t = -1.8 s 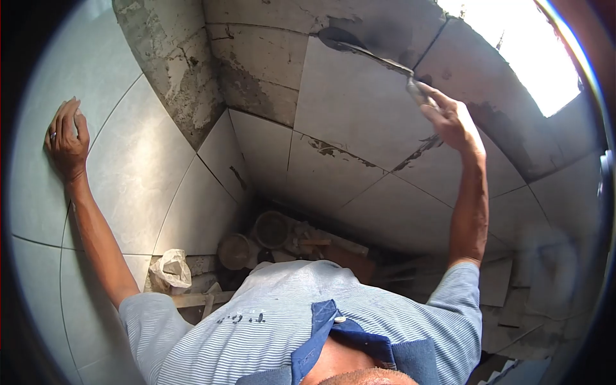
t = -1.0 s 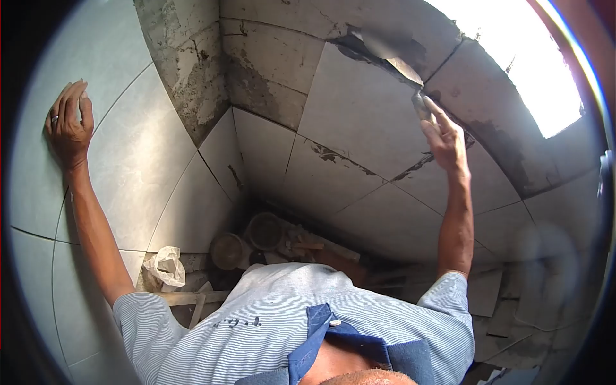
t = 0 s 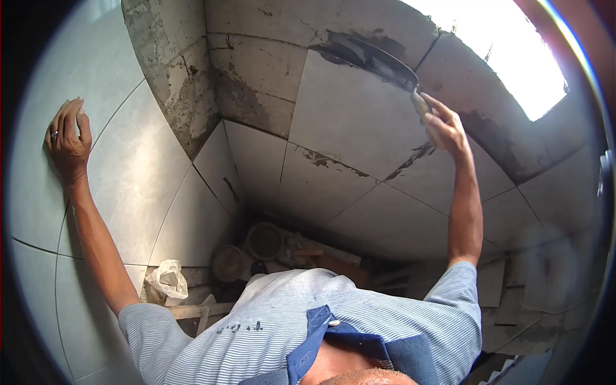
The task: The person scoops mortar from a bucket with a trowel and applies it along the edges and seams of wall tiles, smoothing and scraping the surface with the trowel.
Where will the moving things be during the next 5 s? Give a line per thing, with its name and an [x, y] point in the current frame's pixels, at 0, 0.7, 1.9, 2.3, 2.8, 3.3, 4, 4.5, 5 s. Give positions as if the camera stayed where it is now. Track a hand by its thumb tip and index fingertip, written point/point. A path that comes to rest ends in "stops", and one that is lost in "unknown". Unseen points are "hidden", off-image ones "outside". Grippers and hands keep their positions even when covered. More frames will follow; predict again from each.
metal trowel with wooden handle: [393, 68] [372, 73] [480, 128] [415, 123] [422, 136] [429, 108] [365, 70] [456, 114] [442, 188]
right hand: [426, 118]/[420, 98] [403, 125]/[401, 99] [500, 173]/[498, 152] [424, 160]/[432, 145] [443, 177]/[445, 158] [451, 145]/[447, 126] [396, 115]/[393, 92] [482, 150]/[477, 130] [430, 227]/[433, 215]

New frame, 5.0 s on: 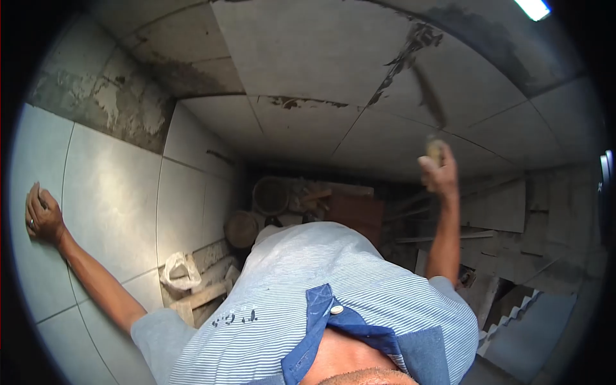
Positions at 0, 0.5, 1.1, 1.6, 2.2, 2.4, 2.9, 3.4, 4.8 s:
metal trowel with wooden handle: [433, 106] [358, 101] [317, 90] [305, 113] [308, 100] [356, 97] [394, 116] [406, 90] hidden
right hand: [425, 157]/[428, 140] [384, 131]/[386, 114] [348, 114]/[346, 103] [330, 132]/[333, 126] [336, 119]/[338, 114] [383, 129]/[384, 117] [419, 133]/[420, 127] [429, 126]/[431, 117] unknown

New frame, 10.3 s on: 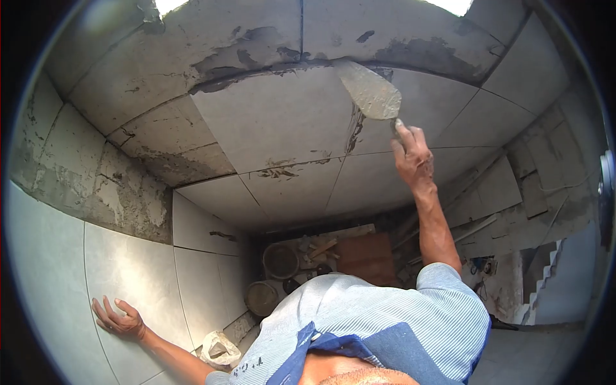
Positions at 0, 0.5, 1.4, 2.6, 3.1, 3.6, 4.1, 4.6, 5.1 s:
metal trowel with wooden handle: [376, 96] [400, 94] [418, 89] [323, 87] [394, 79] [389, 97] [303, 104] [311, 82] [429, 86]
right hand: [395, 142]/[399, 125] [419, 141]/[422, 120] [442, 133]/[442, 113] [364, 131]/[359, 104] [431, 119]/[424, 96] [408, 153]/[412, 132] [333, 150]/[331, 127] [351, 117]/[343, 94] [459, 124]/[456, 104]

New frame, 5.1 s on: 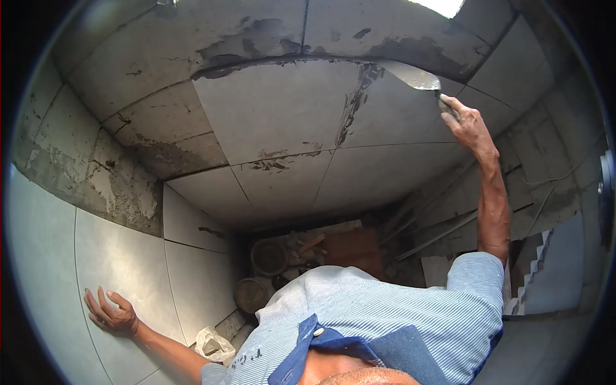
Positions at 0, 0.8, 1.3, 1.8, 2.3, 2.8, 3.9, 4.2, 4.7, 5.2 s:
metal trowel with wooden handle: [420, 79] [367, 104] [235, 106] [248, 74] [275, 74] [264, 69] [306, 54] [368, 55] [367, 71] [329, 99]
right hand: [447, 113]/[444, 96] [360, 135]/[350, 133] [237, 146]/[240, 138] [270, 116]/[276, 94] [315, 102]/[309, 80] [303, 96]/[295, 76] [347, 73]/[340, 57] [406, 81]/[401, 64] [396, 101]/[392, 81] [324, 140]/[324, 132]

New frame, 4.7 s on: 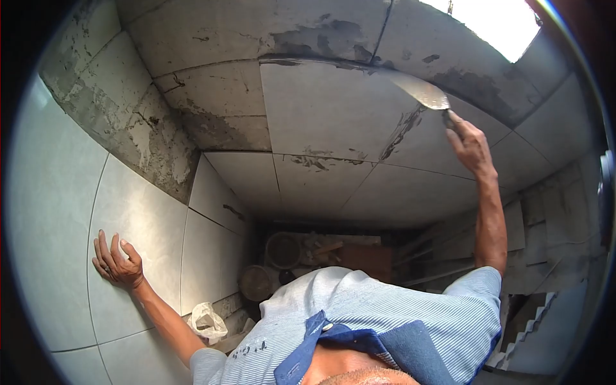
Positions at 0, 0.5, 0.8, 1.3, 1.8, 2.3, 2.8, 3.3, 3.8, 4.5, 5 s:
metal trowel with wooden handle: [428, 95] [387, 113] [299, 86] [302, 74] [305, 68] [409, 59] [360, 20] [307, 6] [322, 26] [410, 122] [292, 93]
left hand: [118, 240]/[113, 234] [118, 240]/[113, 233] [117, 241]/[113, 235] [117, 241]/[113, 234] [116, 242]/[113, 235] [117, 242]/[113, 234] [117, 250]/[114, 242] [78, 300]/[70, 292] [80, 296]/[73, 288] [78, 284]/[71, 278] [77, 284]/[70, 279]
right hand: [448, 131]/[449, 111] [375, 152]/[374, 144] [311, 131]/[316, 119] [335, 114]/[335, 90] [341, 102]/[343, 77] [415, 105]/[417, 91] [392, 48]/[388, 43] [342, 33]/[346, 40] [358, 51]/[366, 54] [396, 151]/[389, 154] [302, 126]/[304, 134]

